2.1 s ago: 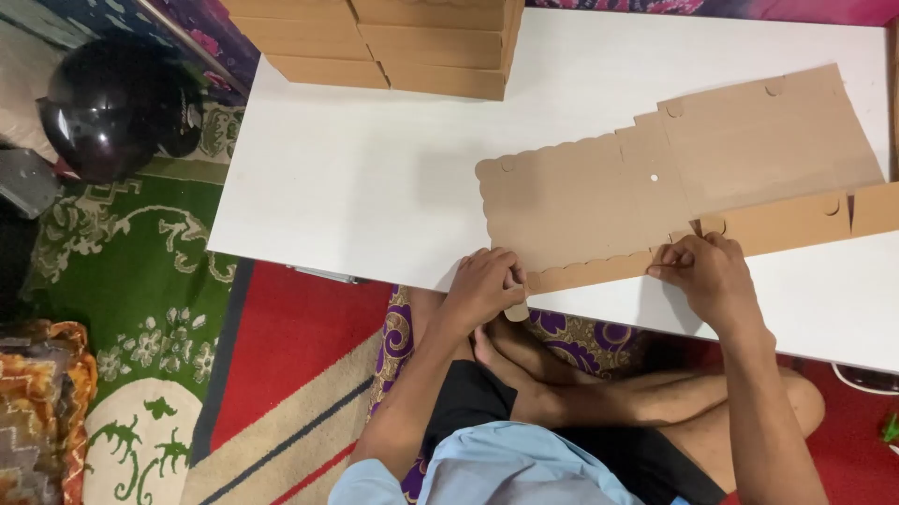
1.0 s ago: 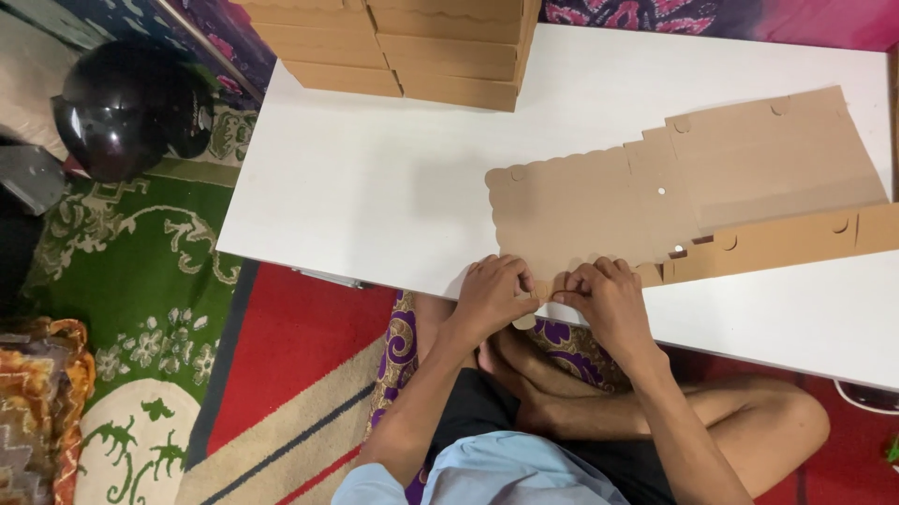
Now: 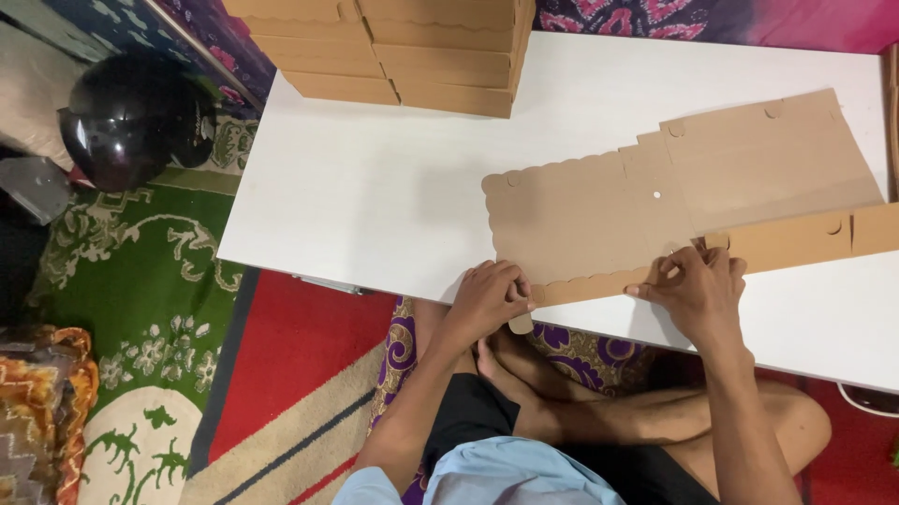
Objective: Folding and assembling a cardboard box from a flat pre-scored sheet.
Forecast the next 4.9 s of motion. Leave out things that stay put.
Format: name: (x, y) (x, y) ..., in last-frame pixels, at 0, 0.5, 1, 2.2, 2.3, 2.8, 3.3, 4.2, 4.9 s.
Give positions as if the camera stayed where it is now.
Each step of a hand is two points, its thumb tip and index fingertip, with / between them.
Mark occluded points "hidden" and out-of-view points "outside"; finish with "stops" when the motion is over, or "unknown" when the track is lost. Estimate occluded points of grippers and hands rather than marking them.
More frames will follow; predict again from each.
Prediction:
left hand: (530, 307)/(521, 301) (524, 308)/(521, 304) (523, 308)/(519, 303) (527, 309)/(511, 244) stops
right hand: (624, 295)/(660, 288) (659, 292)/(670, 281) (664, 293)/(663, 286) (540, 312)/(561, 304) (547, 307)/(566, 301) (551, 309)/(572, 297) (603, 297)/(640, 283) (656, 290)/(679, 284) (547, 305)/(558, 294)

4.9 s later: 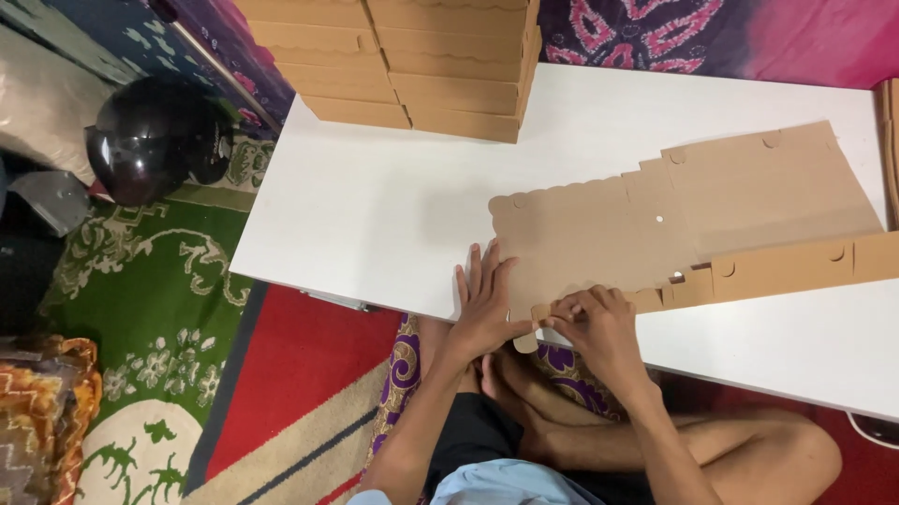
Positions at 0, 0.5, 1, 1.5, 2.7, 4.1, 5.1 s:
flat brown die-cut cardboard box sheet: (680, 229) (680, 227) (682, 229) (683, 227) (682, 225) (681, 241) (681, 247)
right hand: (547, 323)/(559, 313) (547, 323)/(564, 316) (554, 321)/(572, 317) (555, 320)/(570, 317) (576, 321)/(595, 312) (662, 324)/(694, 317) (716, 314)/(712, 307)

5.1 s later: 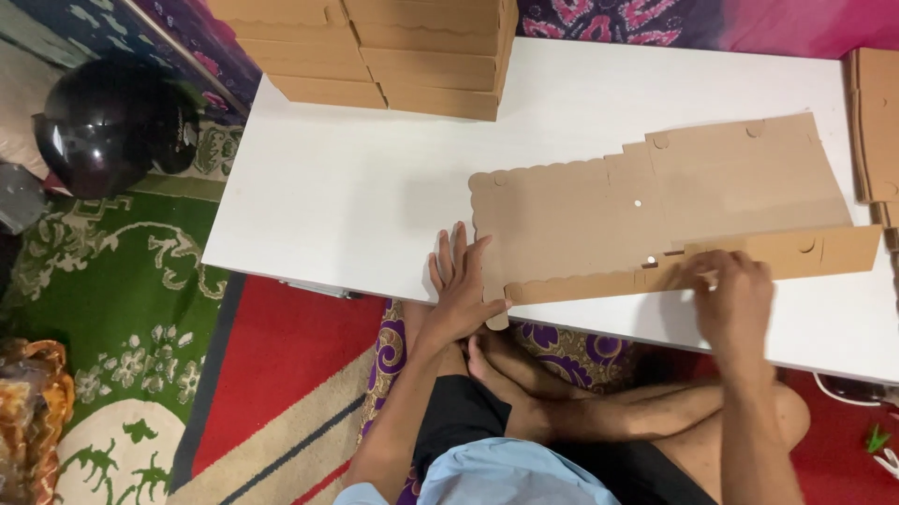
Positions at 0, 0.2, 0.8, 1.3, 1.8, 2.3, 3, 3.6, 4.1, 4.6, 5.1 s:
left hand: (506, 305)/(484, 239) (514, 301)/(489, 236) (510, 301)/(484, 237) (523, 300)/(490, 238) (539, 297)/(487, 233) (536, 298)/(491, 238) (536, 295)/(490, 239) (534, 292)/(489, 236) (528, 294)/(487, 236) (531, 297)/(482, 236) (509, 299)/(469, 235)
right hand: (696, 277)/(692, 271) (545, 302)/(543, 297) (532, 299)/(542, 291) (544, 301)/(560, 291) (549, 299)/(564, 291) (587, 293)/(616, 282) (633, 291)/(648, 280) (536, 292)/(545, 289) (545, 298)/(557, 286) (549, 298)/(567, 288) (559, 298)/(578, 288)

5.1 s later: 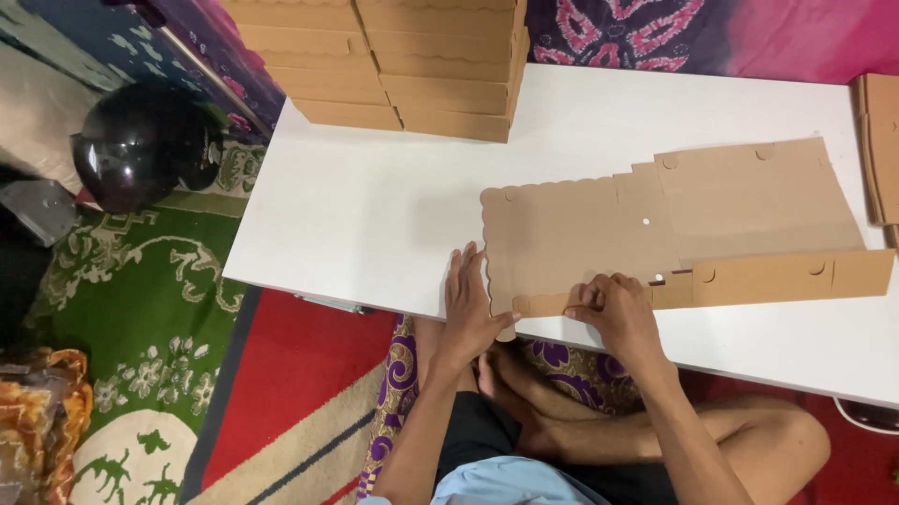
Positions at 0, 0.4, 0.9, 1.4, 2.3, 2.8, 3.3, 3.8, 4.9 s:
flat brown die-cut cardboard box sheet: (667, 233) (670, 233) (672, 233) (670, 232) (677, 229) (678, 227) (684, 241) (678, 247) (673, 245)
left hand: (519, 316)/(482, 252) (521, 316)/(483, 250) (520, 321)/(487, 252) (519, 317)/(489, 252) (529, 321)/(493, 255) (527, 319)/(492, 254) (520, 320)/(504, 260) stops
right hand: (568, 318)/(587, 309) (621, 311)/(663, 291) (637, 313)/(674, 305) (530, 321)/(533, 313) (596, 314)/(614, 299) (625, 316)/(649, 299) (639, 324)/(668, 322) (639, 325)/(658, 322) (534, 318)/(550, 312)

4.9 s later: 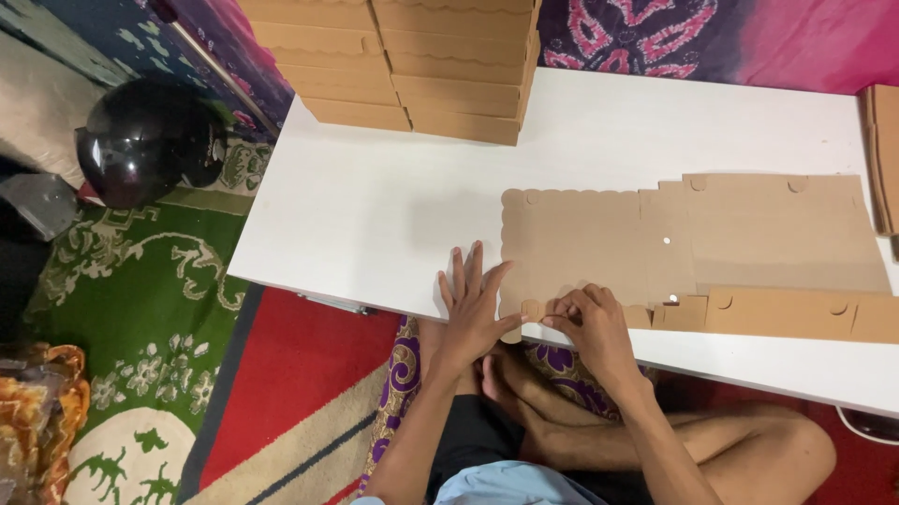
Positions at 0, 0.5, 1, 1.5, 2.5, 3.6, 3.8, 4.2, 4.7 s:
left hand: (526, 315)/(509, 264) (541, 318)/(510, 264) (547, 314)/(513, 259) (557, 320)/(508, 250) (554, 322)/(498, 247) (629, 331)/(622, 268) (633, 336)/(621, 267) (619, 335)/(617, 266) (628, 339)/(621, 265)
right hand: (544, 323)/(560, 318) (545, 324)/(560, 320) (552, 321)/(571, 314) (563, 326)/(585, 317) (654, 337)/(684, 335) (640, 346)/(676, 340) (652, 348)/(682, 343) (684, 352)/(694, 348) (663, 336)/(674, 332)

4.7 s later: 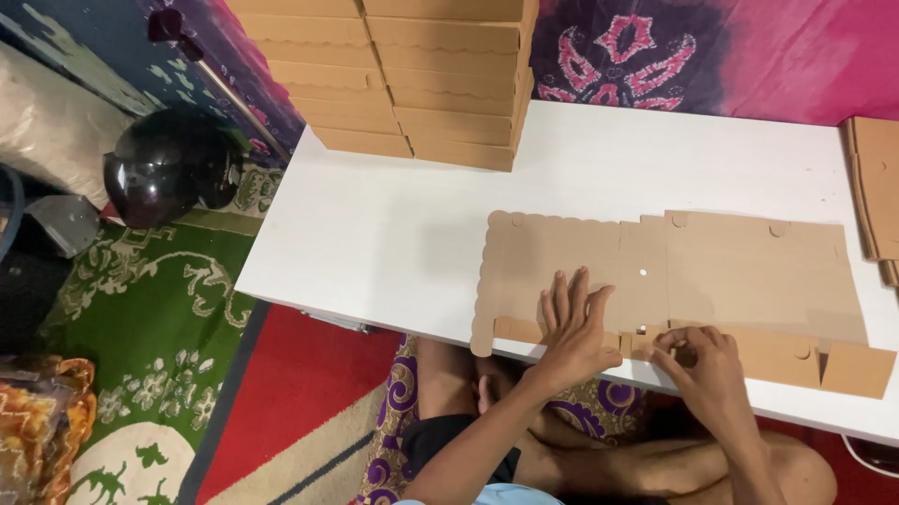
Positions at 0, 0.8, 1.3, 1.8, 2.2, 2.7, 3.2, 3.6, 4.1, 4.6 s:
flat brown die-cut cardboard box sheet: (666, 288) (661, 288) (664, 287) (666, 293) (663, 291) (665, 289) (663, 293) (662, 291) (661, 289) (645, 286)
left hand: (617, 359)/(607, 287) (618, 359)/(601, 290) (612, 358)/(601, 289) (627, 359)/(604, 292) (627, 359)/(609, 300) (611, 354)/(610, 300) (614, 358)/(612, 302) (608, 355)/(608, 302) (609, 353)/(602, 299) (596, 346)/(597, 301)
right hand: (650, 356)/(661, 353) (627, 359)/(657, 336) (658, 369)/(690, 362) (625, 364)/(655, 364) (625, 367)/(659, 358) (661, 370)/(692, 367) (628, 365)/(647, 361) (641, 370)/(672, 366) (648, 364)/(677, 361) (653, 361)/(668, 357)

